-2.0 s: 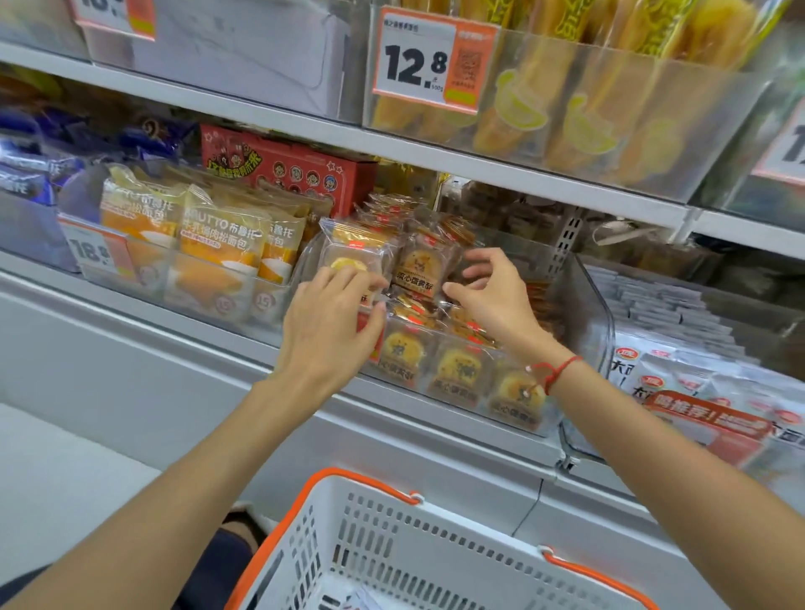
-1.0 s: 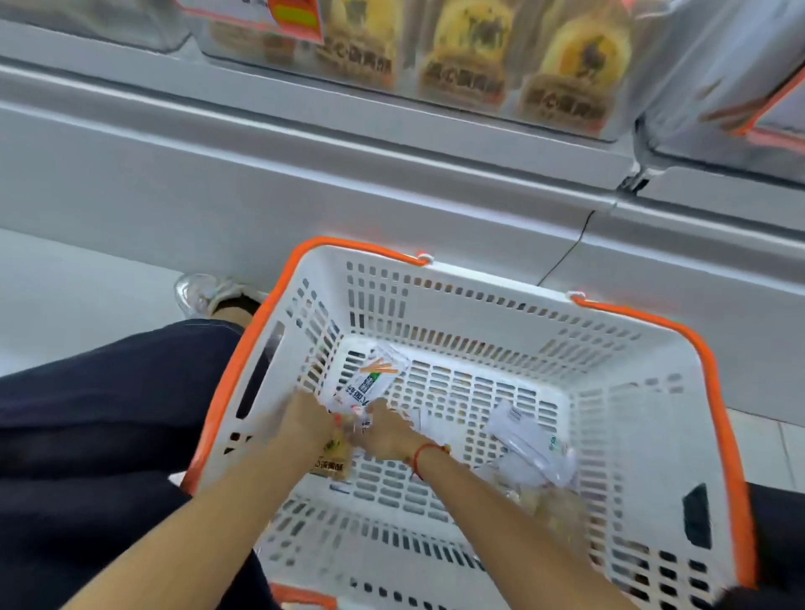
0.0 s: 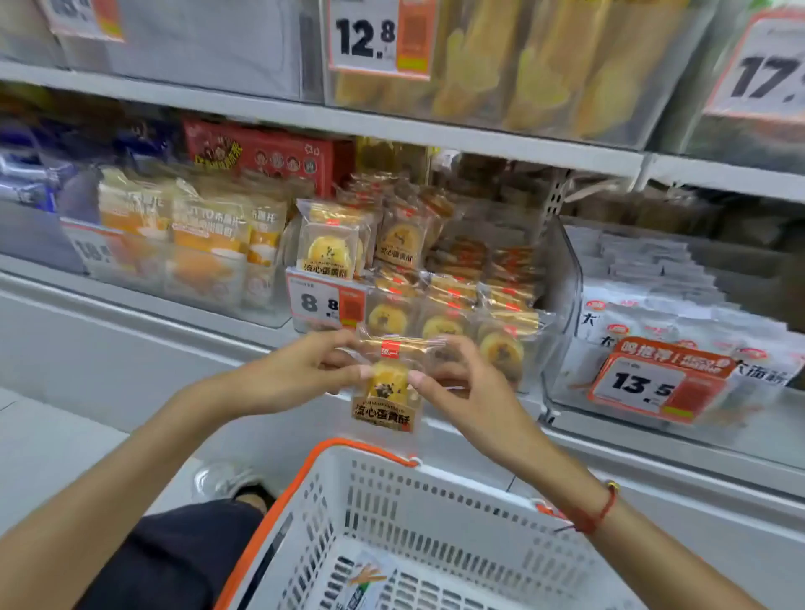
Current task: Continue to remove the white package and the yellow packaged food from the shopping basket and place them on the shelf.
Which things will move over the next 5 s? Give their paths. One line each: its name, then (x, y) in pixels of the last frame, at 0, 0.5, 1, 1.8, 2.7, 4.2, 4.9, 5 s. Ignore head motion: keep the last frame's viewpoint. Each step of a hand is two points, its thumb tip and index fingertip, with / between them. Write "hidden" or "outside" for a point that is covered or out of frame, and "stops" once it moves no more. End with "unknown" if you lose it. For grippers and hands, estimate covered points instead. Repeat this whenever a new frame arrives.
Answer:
yellow pastry in clear wrapper: (387, 386) (398, 238) (391, 248) (398, 250) (398, 250) (398, 250) hidden hidden
yellow pastry in clear wrapper: hidden hidden hidden hidden outside (454, 278) (392, 248) (392, 247)
left hand: (373, 376)/(378, 366) (341, 257)/(350, 243) (342, 269)/(350, 245) (431, 435)/(440, 437) outside (426, 284)/(439, 281) (373, 262)/(385, 247) (374, 266)/(384, 248)
right hand: (405, 380)/(420, 347) (408, 243)/(429, 234) (398, 251)/(419, 247) (480, 486)/(475, 480) outside (452, 296)/(481, 272) (394, 255)/(414, 253) (393, 256)/(414, 254)

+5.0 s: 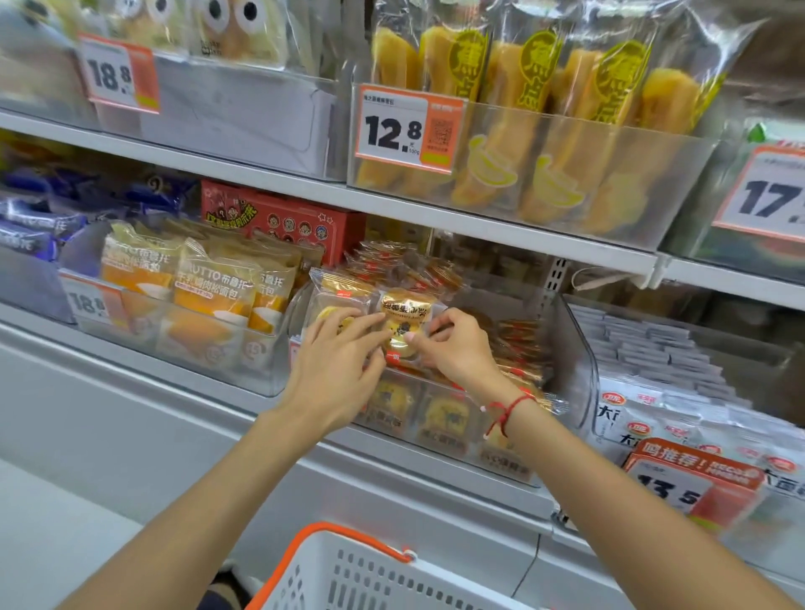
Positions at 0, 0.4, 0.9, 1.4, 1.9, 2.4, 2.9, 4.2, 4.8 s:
yellow pastry in clear wrapper: (404, 325) (410, 305) (413, 283) (396, 323) (399, 329) (411, 328) stops
yellow pastry in clear wrapper: outside outside outside outside outside outside outside (469, 529) (412, 297)
left hand: (384, 343)/(394, 322) (386, 312)/(378, 268) (399, 294)/(393, 293) (373, 335)/(394, 311) (373, 346)/(391, 320) (477, 501)/(485, 482) outside (476, 505)/(441, 499) (404, 280)/(406, 262)
right hand: (402, 330)/(423, 329) (431, 297)/(436, 296) (407, 297)/(449, 270) (395, 329)/(421, 297) (418, 323)/(428, 325) (503, 560)/(500, 558) outside (512, 506)/(460, 506) (411, 323)/(427, 309)

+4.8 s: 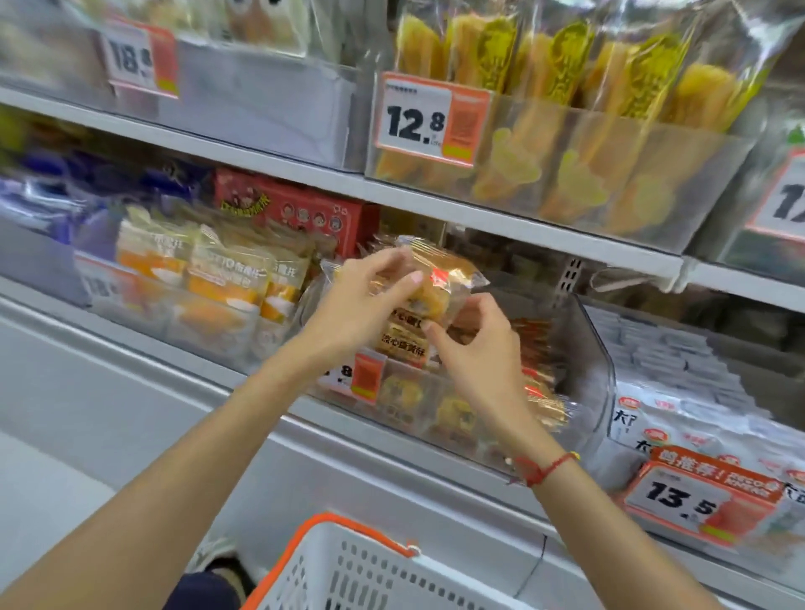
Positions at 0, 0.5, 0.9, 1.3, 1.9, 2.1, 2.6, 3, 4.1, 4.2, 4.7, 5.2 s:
yellow pastry in clear wrapper: (428, 292) (412, 327) (404, 347) stops
white snack packet: outside outside outside outside outside outside outside outside (689, 493) (722, 465) (683, 393) (649, 411)
left hand: (421, 274)/(423, 257) (406, 311)/(393, 294) (398, 317)/(390, 294) (396, 323)/(389, 287) (422, 478)/(421, 479) outside outside outside (685, 478)/(698, 454) (718, 459)/(739, 441) (716, 376)/(714, 366) (663, 404)/(646, 386)
right hand: (426, 318)/(443, 305) (414, 326)/(448, 298) (415, 326)/(434, 319) (412, 326)/(437, 311) (462, 522)/(458, 522) outside outside outside (700, 512)/(677, 493) (729, 491)/(710, 476) (693, 407)/(693, 375) (677, 412)/(669, 413)

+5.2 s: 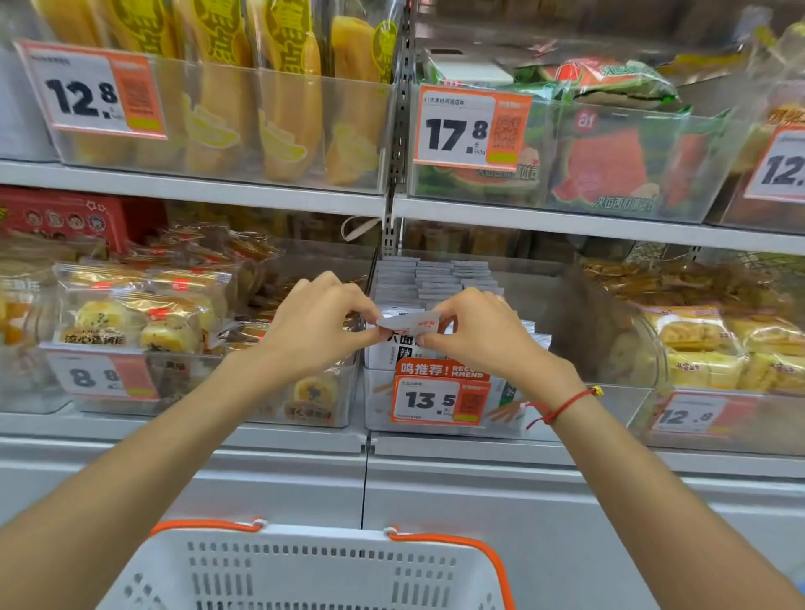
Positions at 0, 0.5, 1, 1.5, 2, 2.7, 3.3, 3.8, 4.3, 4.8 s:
white snack packet: outside outside outside outside outside outside (416, 423) (512, 276) (462, 316) (458, 341)
left hand: (395, 325)/(390, 314) (396, 337)/(379, 326) (382, 322)/(382, 312) (275, 518)/(283, 516) outside outside (392, 464)/(386, 456) (487, 311)/(483, 288) (462, 311)/(451, 312) (463, 329)/(433, 325)
right hand: (410, 329)/(410, 331) (403, 346)/(411, 348) (403, 318)/(403, 314) (339, 513)/(333, 520) outside outside (418, 441)/(416, 424) (501, 303)/(492, 285) (467, 346)/(463, 323) (474, 339)/(467, 336)

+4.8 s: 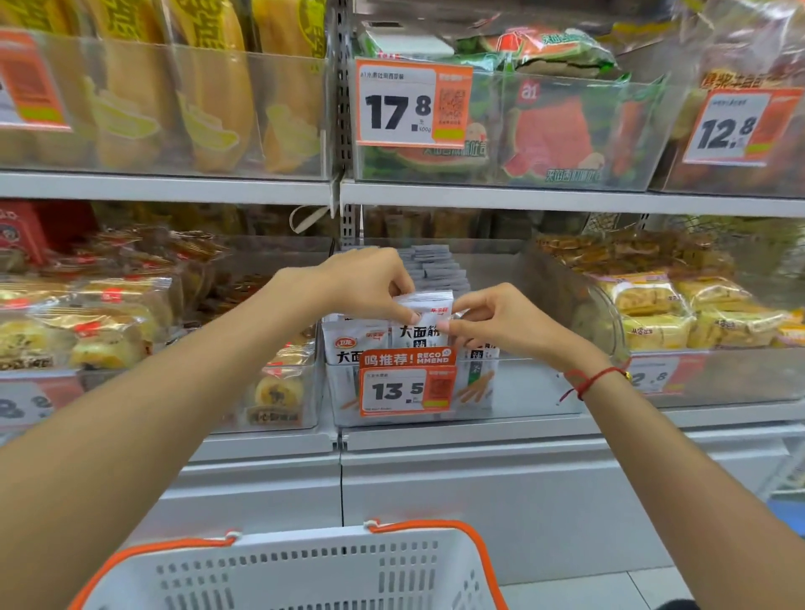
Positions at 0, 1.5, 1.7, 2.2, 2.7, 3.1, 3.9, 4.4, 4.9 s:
white snack packet: outside outside outside outside outside outside (353, 466) (381, 274) (350, 324)
left hand: (424, 315)/(395, 314) (414, 300)/(416, 297) (393, 306)/(397, 303) (258, 575)/(264, 578) outside outside (366, 472)/(371, 448) (378, 290)/(375, 259) (353, 334)/(350, 304)
right hand: (437, 324)/(430, 321) (436, 314)/(432, 306) (421, 312)/(418, 309) (317, 565)/(310, 569) outside outside (368, 446)/(366, 449) (407, 290)/(401, 276) (364, 320)/(366, 314)

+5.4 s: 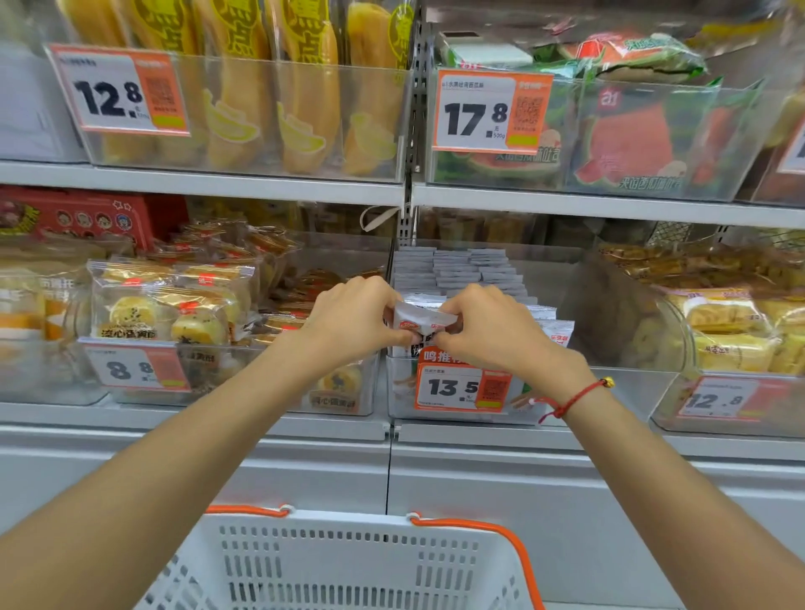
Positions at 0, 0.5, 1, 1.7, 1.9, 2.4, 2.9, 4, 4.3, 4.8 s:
white snack packet: outside outside outside outside outside outside outside (425, 442) (504, 261) (537, 222)
left hand: (424, 333)/(403, 324) (408, 328)/(400, 328) (411, 323)/(409, 314) (346, 409)/(350, 401) (324, 536)/(333, 530) outside outside (410, 455)/(416, 450) (478, 302)/(478, 293) (499, 237)/(498, 227)
right hand: (441, 332)/(454, 343) (417, 329)/(416, 328) (421, 330)/(416, 322) (385, 406)/(379, 401) (375, 543)/(367, 536) outside outside (442, 420)/(423, 400) (500, 311)/(495, 287) (526, 257)/(529, 237)

